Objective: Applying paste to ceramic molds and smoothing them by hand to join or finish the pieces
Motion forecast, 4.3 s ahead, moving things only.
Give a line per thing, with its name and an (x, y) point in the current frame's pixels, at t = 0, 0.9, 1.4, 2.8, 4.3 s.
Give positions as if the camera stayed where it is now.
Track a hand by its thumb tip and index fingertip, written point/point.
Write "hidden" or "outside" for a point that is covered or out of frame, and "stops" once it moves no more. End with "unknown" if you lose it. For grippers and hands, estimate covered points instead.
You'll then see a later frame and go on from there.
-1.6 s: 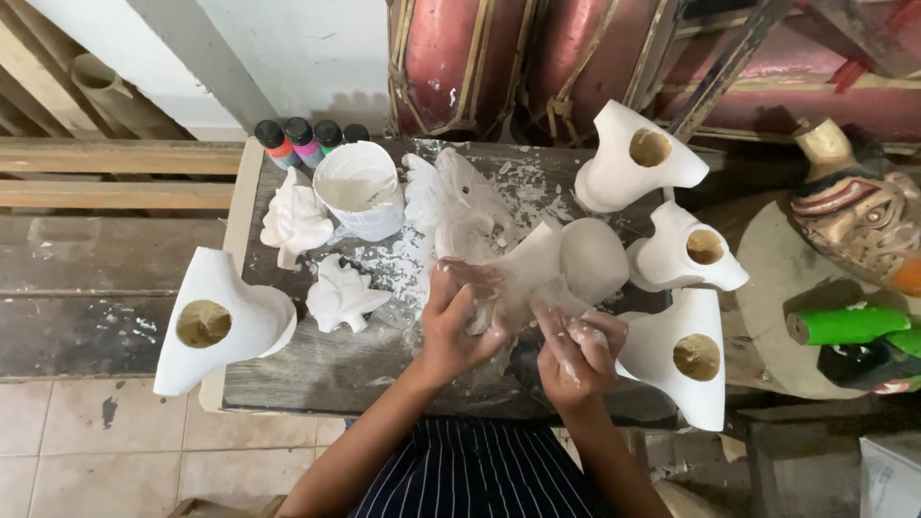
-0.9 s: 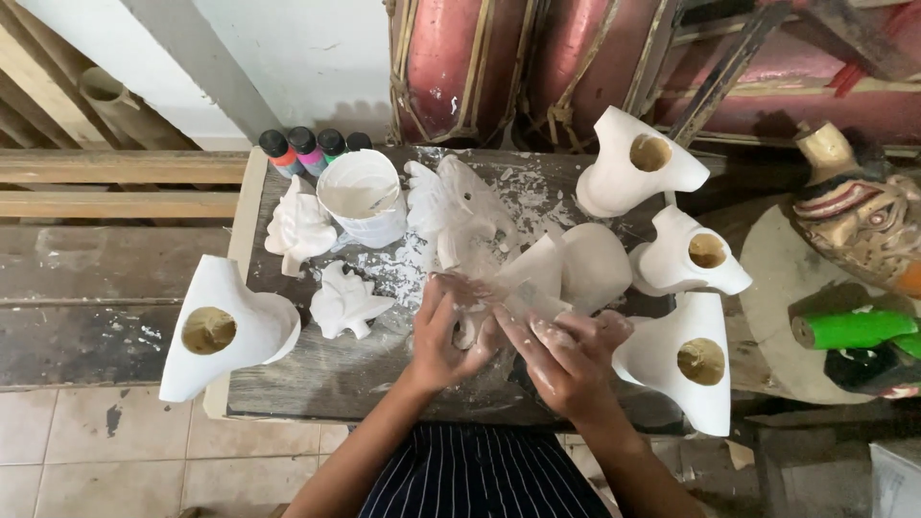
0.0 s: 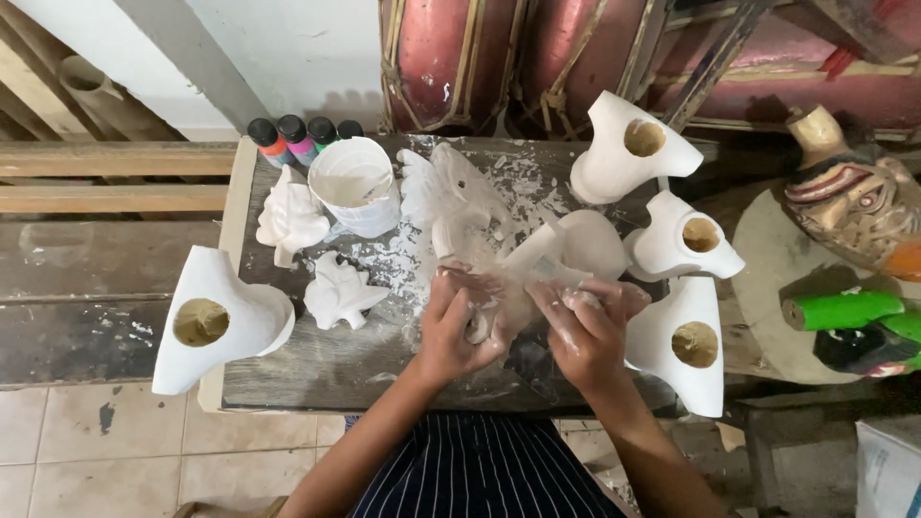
small whitish sandpaper piece: (555, 276) (563, 274) (571, 275) (556, 285) (555, 309)
right hand: (560, 295)/(534, 293) (565, 297)/(544, 291) (564, 304)/(545, 288) (554, 297)/(531, 293) (558, 315)/(529, 317)

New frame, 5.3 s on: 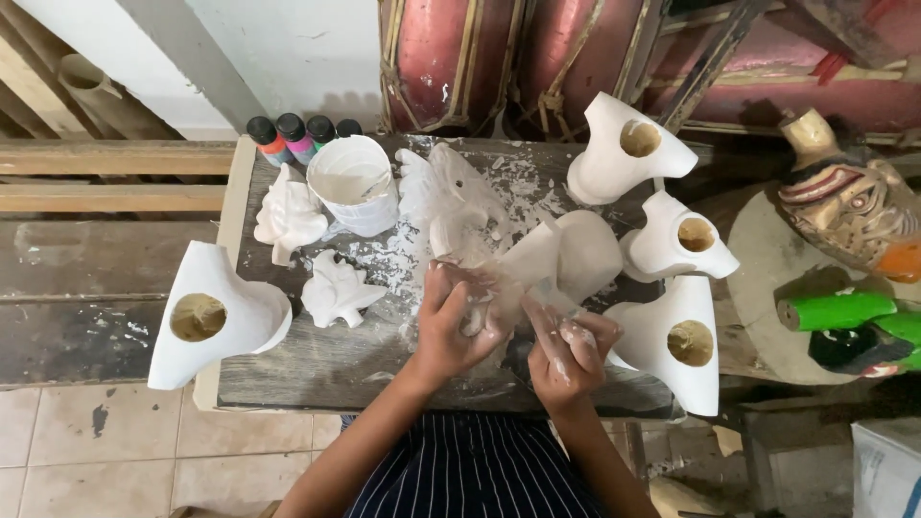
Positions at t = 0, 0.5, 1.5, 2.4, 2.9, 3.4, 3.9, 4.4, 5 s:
white torso-shaped mold: (515, 273) (515, 273) (446, 241) (525, 184) (531, 169) (544, 162) (513, 189) (520, 207) (485, 273)
small whitish sandpaper piece: (550, 299) (551, 298) (481, 367) stops
left hand: (488, 308)/(478, 304) (494, 308)/(485, 305) (345, 251)/(357, 249) (520, 309)/(504, 250) (448, 228)/(483, 242) (402, 197)/(476, 171) (401, 198)/(476, 183) (436, 219)/(457, 207) (466, 262)/(491, 236)
right hand: (546, 306)/(520, 310) (550, 305)/(524, 309) (461, 387)/(462, 334) (506, 247)/(510, 176) (537, 220)/(523, 163) (500, 234)/(529, 157) (480, 272)/(507, 191) (488, 289)/(524, 178) (556, 218)/(516, 208)

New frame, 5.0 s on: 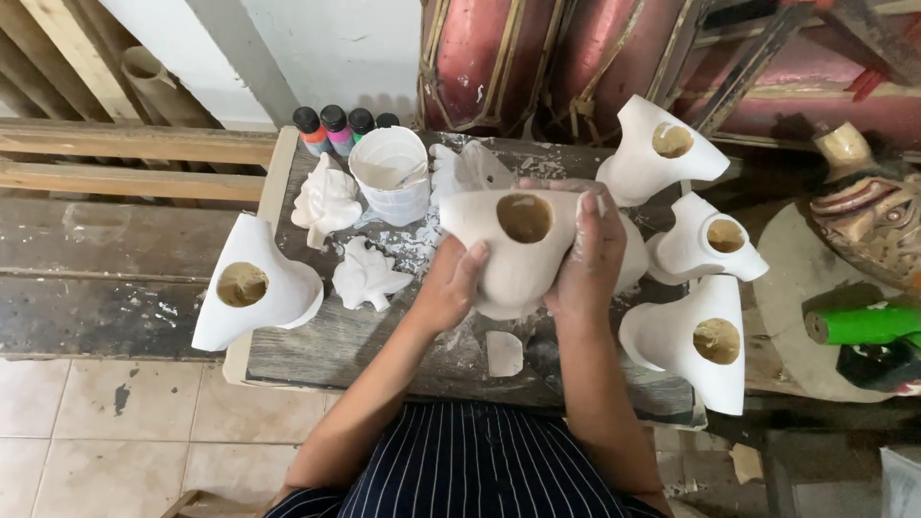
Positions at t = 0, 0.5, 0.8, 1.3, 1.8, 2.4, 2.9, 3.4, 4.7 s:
white torso-shaped mold: (518, 248) (469, 239) (438, 242) (445, 259) (457, 276) (469, 288) (482, 288) (477, 292) (463, 271)
dark gray sandpaper sheet: (543, 357) (543, 357) (543, 357) (543, 357) (553, 300) (497, 298) (508, 287) (540, 279) (511, 276)
left hand: (500, 236)/(523, 216) (468, 227)/(449, 199) (399, 199)/(406, 192) (424, 217)/(408, 206) (477, 246)/(442, 234) (480, 250)/(456, 249) (473, 257)/(473, 255) (486, 260)/(471, 276) (477, 246)/(462, 248)
right hand: (593, 191)/(552, 185) (611, 224)/(587, 270) (530, 306)/(534, 294) (556, 318)/(562, 316) (566, 305)/(572, 299) (522, 301)/(530, 265) (462, 320)/(510, 257) (552, 283)/(545, 272) (522, 312)/(499, 298)

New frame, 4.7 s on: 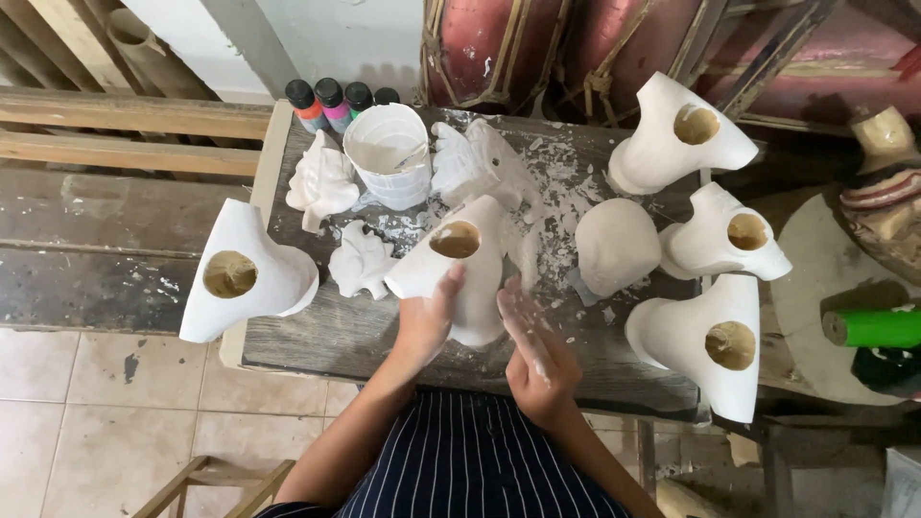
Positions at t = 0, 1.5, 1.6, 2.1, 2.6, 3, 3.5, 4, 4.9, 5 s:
white torso-shaped mold: (460, 269) (466, 254) (459, 248) (466, 253) (472, 253) (471, 255) (487, 267) (500, 282) (519, 296) (512, 294)
dark gray sandpaper sheet: (511, 278) (519, 255) (512, 267) (528, 250) (548, 278) (551, 279) (559, 261) (563, 264) (579, 218) (563, 239)
left hand: (476, 246)/(460, 242) (458, 219)/(459, 226) (450, 222)/(449, 228) (469, 270)/(460, 235) (480, 283)/(436, 230) (485, 282)/(454, 241) (503, 292)/(460, 218) (534, 315)/(502, 229) (550, 341)/(517, 243) (532, 320)/(507, 241)
right hand: (522, 318)/(497, 303) (529, 304)/(507, 288) (518, 319)/(497, 312) (554, 300)/(532, 262) (549, 306)/(538, 280) (562, 312)/(538, 281) (565, 287)/(541, 261) (576, 306)/(554, 273) (583, 277)/(547, 251) (569, 296)/(527, 276)

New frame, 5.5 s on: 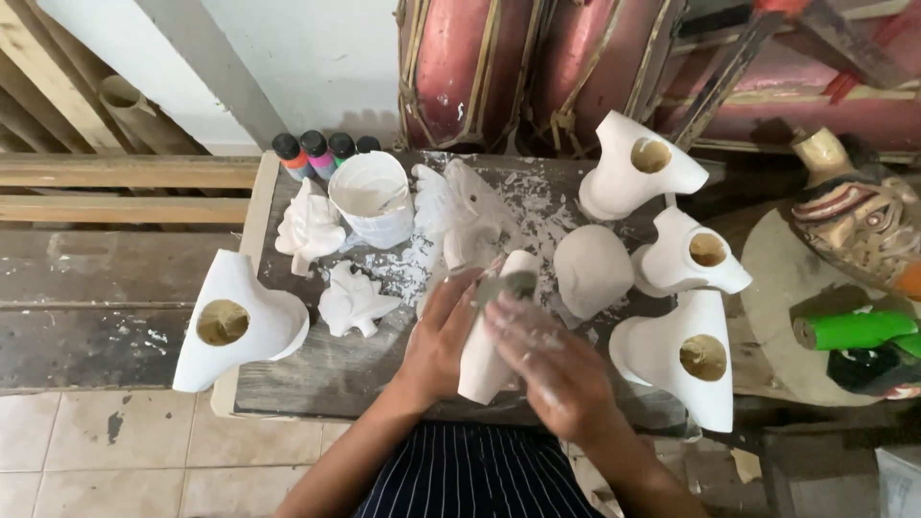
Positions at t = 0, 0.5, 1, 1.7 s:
dark gray sandpaper sheet: (507, 289) (533, 272) (487, 326) (515, 279)
left hand: (515, 339)/(492, 285) (528, 367)/(496, 288) (475, 322)/(505, 299) (508, 357)/(481, 284)
right hand: (523, 341)/(498, 326) (547, 307)/(530, 298) (497, 373)/(488, 369) (534, 315)/(512, 311)

